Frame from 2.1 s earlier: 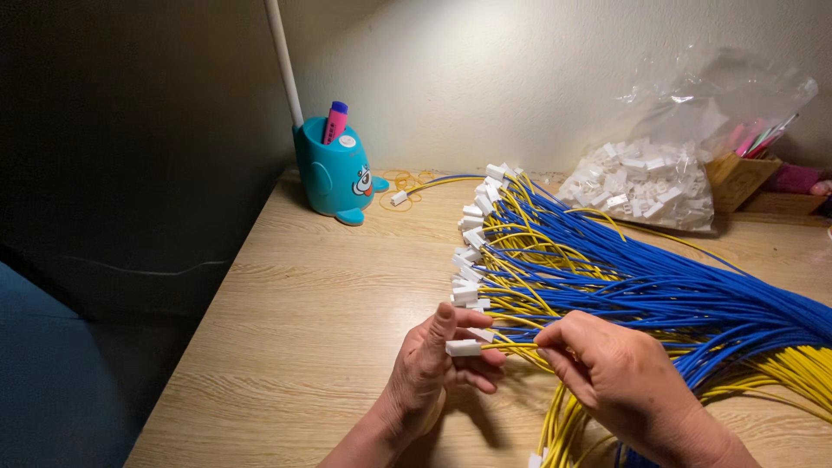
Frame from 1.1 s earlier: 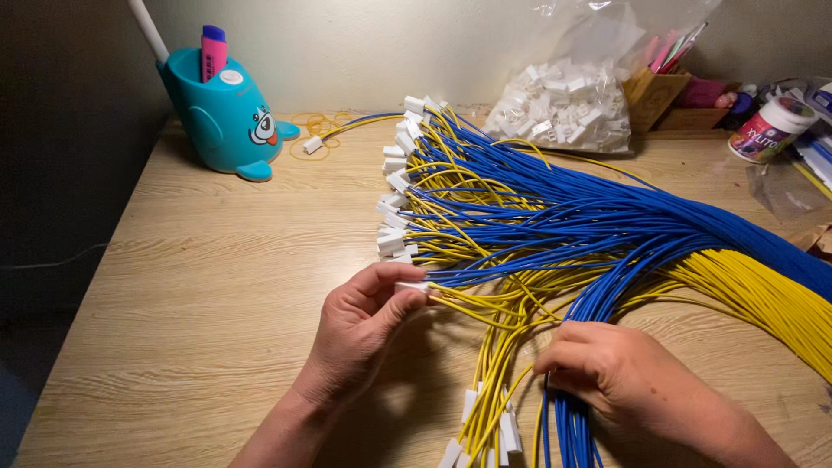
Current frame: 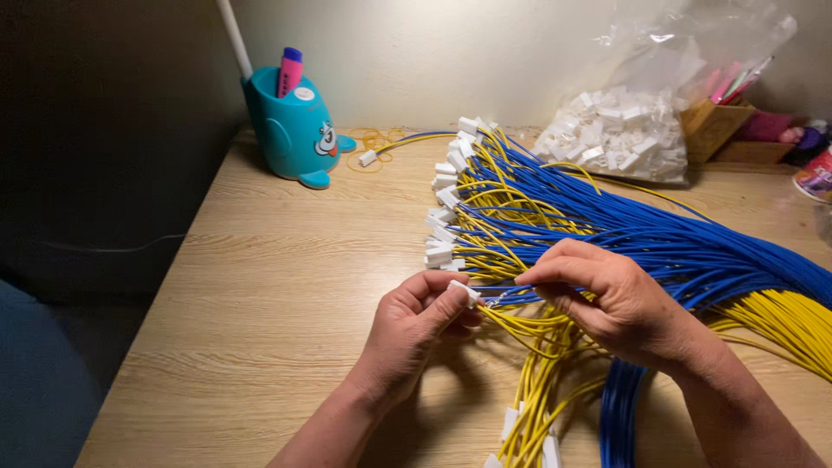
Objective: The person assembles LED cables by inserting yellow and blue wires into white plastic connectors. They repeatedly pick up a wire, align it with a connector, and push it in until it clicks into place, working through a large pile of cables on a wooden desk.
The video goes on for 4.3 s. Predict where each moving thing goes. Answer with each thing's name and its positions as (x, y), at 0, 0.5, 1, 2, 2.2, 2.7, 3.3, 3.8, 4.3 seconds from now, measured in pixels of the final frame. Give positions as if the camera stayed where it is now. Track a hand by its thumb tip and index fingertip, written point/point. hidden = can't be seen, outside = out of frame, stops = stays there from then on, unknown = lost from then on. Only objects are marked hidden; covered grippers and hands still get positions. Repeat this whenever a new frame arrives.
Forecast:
blue wire with metal terminal: (517, 289) (491, 292) (492, 289) (489, 293) (492, 292) (490, 295) (488, 299) (483, 306) (489, 307)
left hand: (464, 292)/(468, 283) (452, 285)/(456, 281) (451, 286)/(455, 280) (450, 280)/(453, 284) (448, 277)/(449, 281) (446, 280)/(450, 279) (454, 288)/(452, 283) (462, 299)/(456, 292) (465, 297)/(463, 297)
right hand: (541, 292)/(519, 284) (494, 299)/(495, 302) (497, 297)/(495, 295) (493, 298)/(493, 297) (497, 296)/(497, 295) (493, 298)/(495, 298) (493, 307)/(494, 302) (486, 309)/(492, 311) (514, 420)/(508, 410)

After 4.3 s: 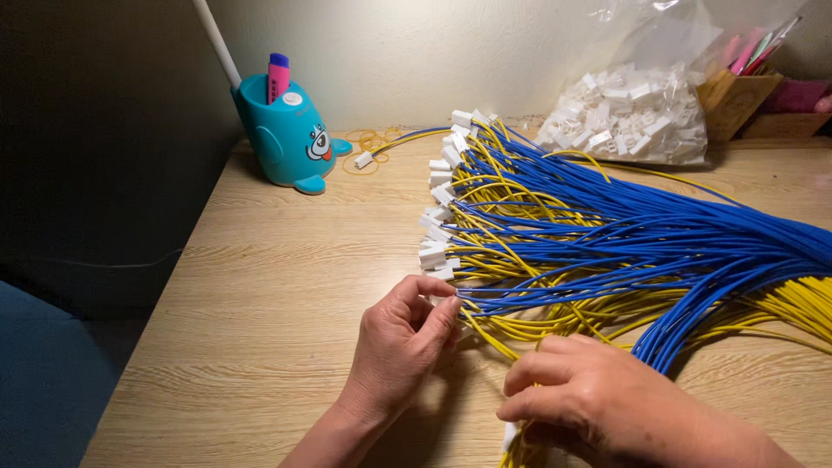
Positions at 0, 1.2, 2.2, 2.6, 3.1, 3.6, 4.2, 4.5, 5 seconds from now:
white connector with yellow wire: hidden (435, 322) (430, 309) (433, 307) (455, 322) (455, 318) (453, 317) (455, 318) (470, 336)
blue wire with metal terminal: hidden hidden (629, 405) (619, 379) (497, 313) (494, 319) (496, 319) (497, 319) (489, 336)
left hand: (458, 301)/(455, 302) (448, 320)/(456, 309) (427, 317)/(436, 294) (433, 315)/(434, 293) (455, 325)/(457, 301) (450, 322)/(456, 301) (450, 321)/(456, 301) (452, 323)/(456, 306) (472, 345)/(473, 327)
right hand: (511, 434)/(506, 422) (541, 344)/(539, 334) (620, 433)/(603, 432) (635, 382)/(613, 372) (509, 323)/(501, 310) (508, 328)/(502, 319) (509, 328)/(503, 319) (508, 328)/(505, 317) (495, 348)/(485, 340)

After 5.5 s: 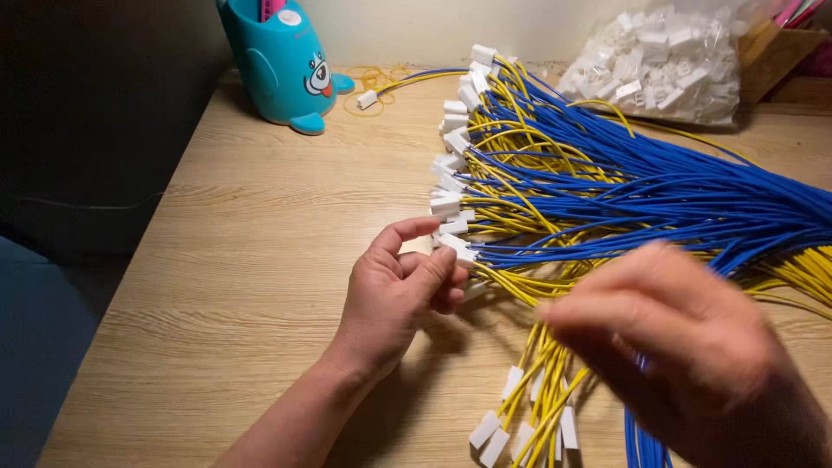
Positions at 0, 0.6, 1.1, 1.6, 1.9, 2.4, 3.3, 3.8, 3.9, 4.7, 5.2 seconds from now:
white connector with yellow wire: hidden (534, 362) (504, 321) (479, 292) (473, 290) (490, 297) (492, 303) (504, 322) (503, 324) (504, 310) (460, 261)
blue wire with metal terminal: hidden hidden hidden hidden (634, 420) (621, 402) (534, 304) (519, 319) (517, 322) (516, 307) (493, 267)
left hand: (450, 251)/(440, 230) (469, 268)/(492, 278) (496, 313)/(504, 314) (465, 290)/(474, 278) (459, 282)/(474, 275) (479, 288)/(488, 281) (483, 289)/(490, 286) (499, 309)/(506, 304) (499, 315)/(506, 308) (496, 301)/(488, 300) (454, 261)/(454, 263)
right hand: (566, 340)/(543, 312) (580, 339)/(555, 325) (552, 335)/(560, 334) (667, 387)/(645, 377) (662, 414)/(621, 399) (637, 386)/(619, 375) (548, 310)/(546, 300) (530, 332)/(529, 317) (522, 331)/(523, 318) (521, 321)/(513, 306) (559, 397)/(533, 395)

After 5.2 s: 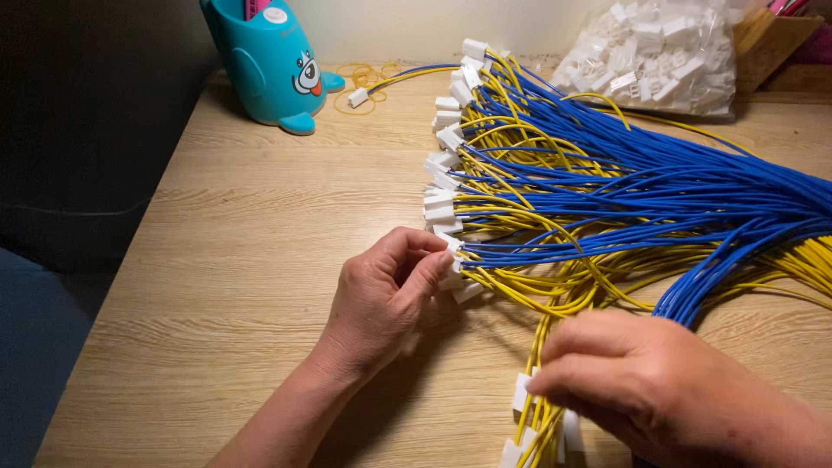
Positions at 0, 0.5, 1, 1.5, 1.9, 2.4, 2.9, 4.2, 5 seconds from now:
white connector with yellow wire: hidden (461, 434) (473, 298) (464, 279) (469, 287) (473, 288) (480, 300) (496, 294) (483, 282)
blue wire with metal terminal: hidden hidden hidden hidden hidden (655, 419) (670, 287) (523, 305) (567, 281)
left hand: (447, 257)/(446, 260) (494, 295)/(509, 295) (468, 278)/(480, 287) (455, 281)/(464, 270) (454, 287)/(468, 276) (462, 289)/(475, 279) (476, 295)/(488, 278) (488, 292)/(494, 283) (477, 281)/(481, 274)
right hand: (553, 392)/(528, 391) (577, 361)/(572, 361) (610, 316)/(609, 309) (666, 413)/(642, 401) outside (640, 448)/(661, 450) (583, 405)/(548, 393) (536, 320)/(526, 298) (581, 298)/(571, 284)

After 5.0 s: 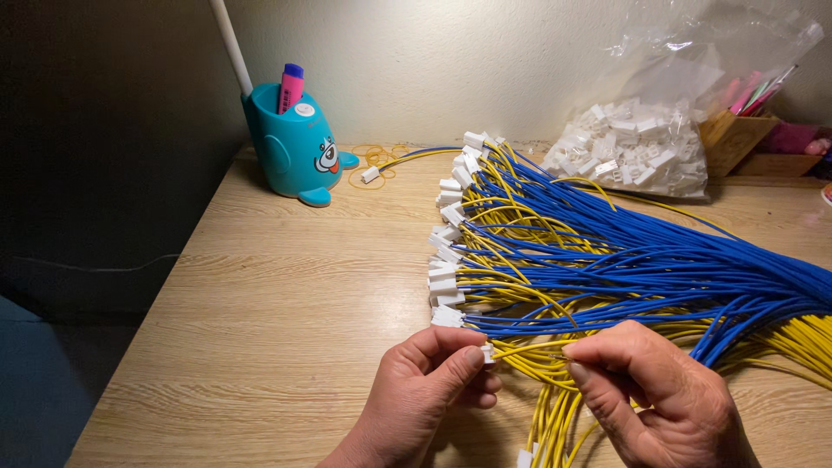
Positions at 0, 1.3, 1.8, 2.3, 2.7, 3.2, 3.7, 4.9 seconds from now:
white connector with yellow wire: (486, 352) (496, 363) (491, 360) (506, 382) (505, 383) (503, 380) stops
blue wire with metal terminal: (564, 356) (526, 372) (571, 351) (598, 309) (527, 383) (528, 378) stops
left hand: (480, 352)/(484, 344) (490, 360)/(494, 354) (486, 358)/(491, 349) (498, 380)/(504, 370) (496, 378)/(501, 372) (493, 375)/(502, 369) (495, 376)/(499, 368) (490, 370)/(498, 368)
right hand: (578, 373)/(568, 359) (539, 384)/(534, 373) (579, 365)/(574, 351) (610, 325)/(609, 316) (534, 402)/(526, 390) (536, 390)/(529, 379) (541, 385)/(537, 377) (556, 409)/(534, 378)

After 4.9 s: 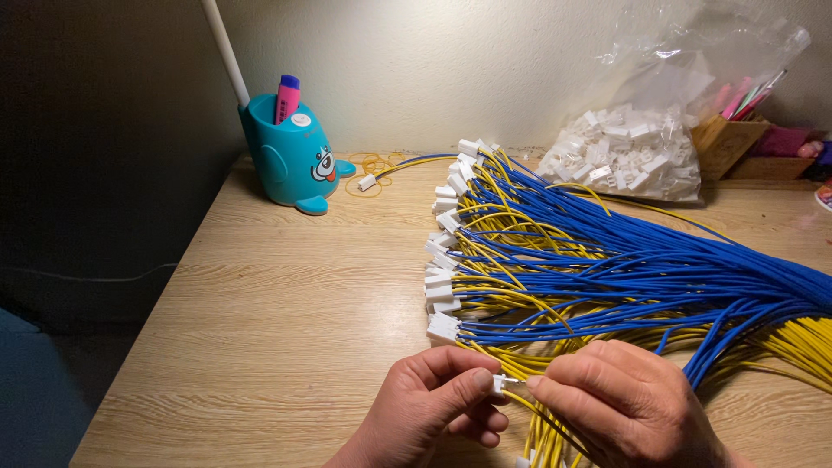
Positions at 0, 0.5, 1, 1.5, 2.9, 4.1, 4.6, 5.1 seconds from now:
white connector with yellow wire: (499, 383) (511, 400) (495, 381) (508, 394) (445, 319) hidden hidden hidden
white connector with yellow wire: hidden hidden hidden hidden outside hidden (480, 312) (468, 313)
blue wire with metal terminal: (525, 381) (520, 400) (528, 381) (523, 392) (485, 326) hidden hidden hidden
left hand: (488, 376)/(497, 373) (498, 395)/(506, 391) (486, 376)/(491, 367) (504, 396)/(507, 390) (469, 351)/(479, 369) (473, 276)/(452, 317) (480, 292)/(485, 327) (454, 301)/(464, 308)
right hand: (554, 414)/(532, 384) (537, 426)/(519, 396) (549, 392)/(537, 380) (528, 401)/(520, 389) (530, 456)/(544, 460) (478, 284)/(478, 285) (490, 316)/(484, 307) (489, 327)/(482, 314)

